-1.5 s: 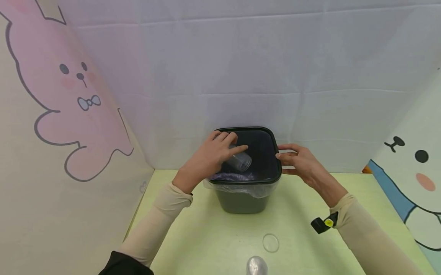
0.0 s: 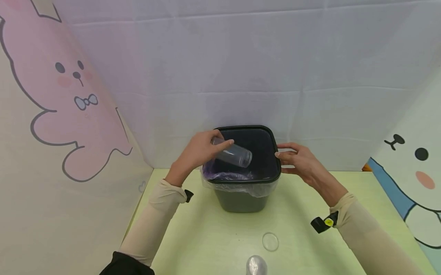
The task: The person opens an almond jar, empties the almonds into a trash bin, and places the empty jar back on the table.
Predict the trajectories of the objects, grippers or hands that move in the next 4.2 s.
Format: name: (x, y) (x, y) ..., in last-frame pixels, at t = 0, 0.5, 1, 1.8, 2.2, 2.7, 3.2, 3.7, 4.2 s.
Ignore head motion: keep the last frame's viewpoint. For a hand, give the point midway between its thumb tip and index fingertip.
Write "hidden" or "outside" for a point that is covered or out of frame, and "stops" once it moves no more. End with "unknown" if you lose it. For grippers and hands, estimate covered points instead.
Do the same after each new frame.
empty clear plastic jar: (233, 153) (227, 152) (224, 152) (226, 144) (231, 153) (233, 155) (216, 155) (219, 151) (219, 149)
left hand: (226, 146) (221, 144) (216, 145) (226, 143) (232, 156) (227, 159) (208, 155) (210, 151) (214, 150)

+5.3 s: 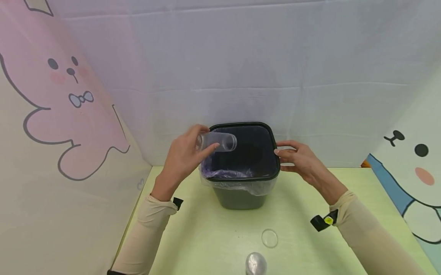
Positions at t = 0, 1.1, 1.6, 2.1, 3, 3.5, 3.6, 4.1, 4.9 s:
empty clear plastic jar: (217, 142) (232, 148) (222, 147) (215, 151) (218, 147) (214, 148) (211, 148) (203, 151) (191, 171)
left hand: (213, 140) (226, 149) (212, 146) (203, 149) (210, 148) (207, 149) (206, 149) (195, 152) (188, 174)
right hand: (275, 148) (275, 147) (275, 147) (275, 147) (275, 148) (275, 148) (275, 148) (279, 155) (285, 187)

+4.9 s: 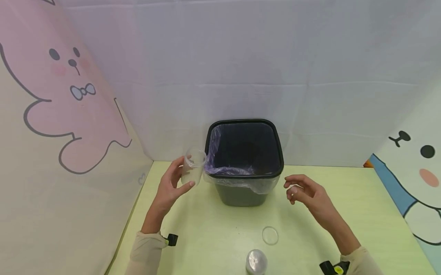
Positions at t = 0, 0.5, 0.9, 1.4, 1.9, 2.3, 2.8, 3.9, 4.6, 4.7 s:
empty clear plastic jar: (193, 167) (191, 188) (197, 204) (200, 211) stops
clear jar of almonds: (256, 257) (256, 257) (256, 257) (256, 257) (256, 258) (257, 258) (257, 261) (256, 252) (253, 246) (253, 246)
translucent round jar lid: (257, 263) (257, 263) (257, 263) (257, 263) (257, 261) (257, 261) (259, 262) (270, 250) stops
left hand: (190, 170) (193, 190) (198, 206) (200, 213) (200, 215) (199, 216) (198, 215) (202, 211) (237, 241) (241, 245)
right hand: (287, 186) (281, 219) (272, 242) (264, 253) (258, 262) (255, 269) (255, 264) (261, 247) stops

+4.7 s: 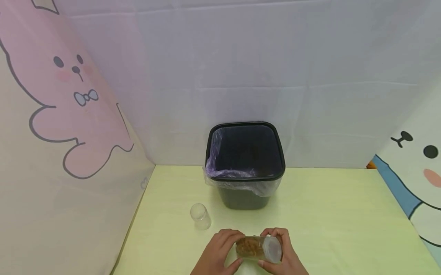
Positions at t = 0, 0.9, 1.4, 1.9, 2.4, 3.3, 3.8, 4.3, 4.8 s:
clear jar of almonds: (256, 248) (253, 253) (251, 250) (248, 250) (247, 251) (248, 250) (249, 253) (243, 254) (244, 250)
translucent round jar lid: (272, 249) (266, 254) (264, 250) (261, 249) (263, 247) (265, 244) (267, 248) (259, 250) (260, 245)
left hand: (243, 247) (252, 251) (250, 249) (245, 248) (248, 252) (251, 254) (253, 257) (247, 259) (248, 257)
right hand: (265, 247) (259, 252) (258, 244) (256, 244) (257, 243) (258, 239) (259, 244) (252, 247) (253, 240)

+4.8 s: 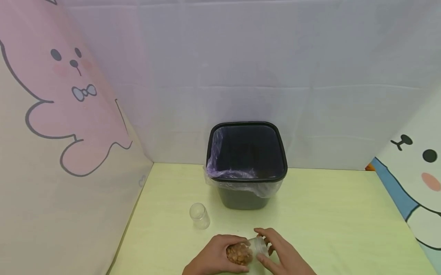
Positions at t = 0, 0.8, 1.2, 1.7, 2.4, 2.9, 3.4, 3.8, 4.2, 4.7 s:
clear jar of almonds: (245, 251) (244, 250) (245, 251) (244, 250) (243, 249) (241, 247) (241, 247) (240, 244) (235, 238) (231, 232)
translucent round jar lid: (260, 246) (260, 245) (260, 248) (259, 248) (260, 246) (257, 245) (258, 245) (260, 240) (260, 234) (255, 250)
left hand: (248, 258) (247, 257) (246, 259) (245, 258) (245, 256) (243, 256) (243, 253) (243, 250) (238, 245) (232, 238)
right hand: (253, 241) (254, 240) (253, 245) (251, 244) (251, 241) (250, 241) (254, 247) (258, 244) (258, 235) (250, 249)

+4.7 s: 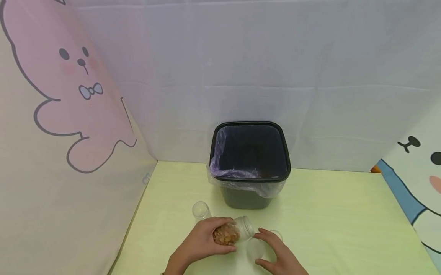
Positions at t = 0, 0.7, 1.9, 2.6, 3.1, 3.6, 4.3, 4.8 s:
clear jar of almonds: (233, 231) (226, 222) (219, 196) (221, 176) (224, 161) (226, 151) stops
translucent round jar lid: (257, 250) (256, 263) stops
left hand: (234, 237) (227, 227) (220, 202) (220, 181) (222, 164) (225, 153) (226, 150) (226, 150)
right hand: (252, 249) (250, 264) (260, 238) (290, 185) (292, 157) (288, 146) stops

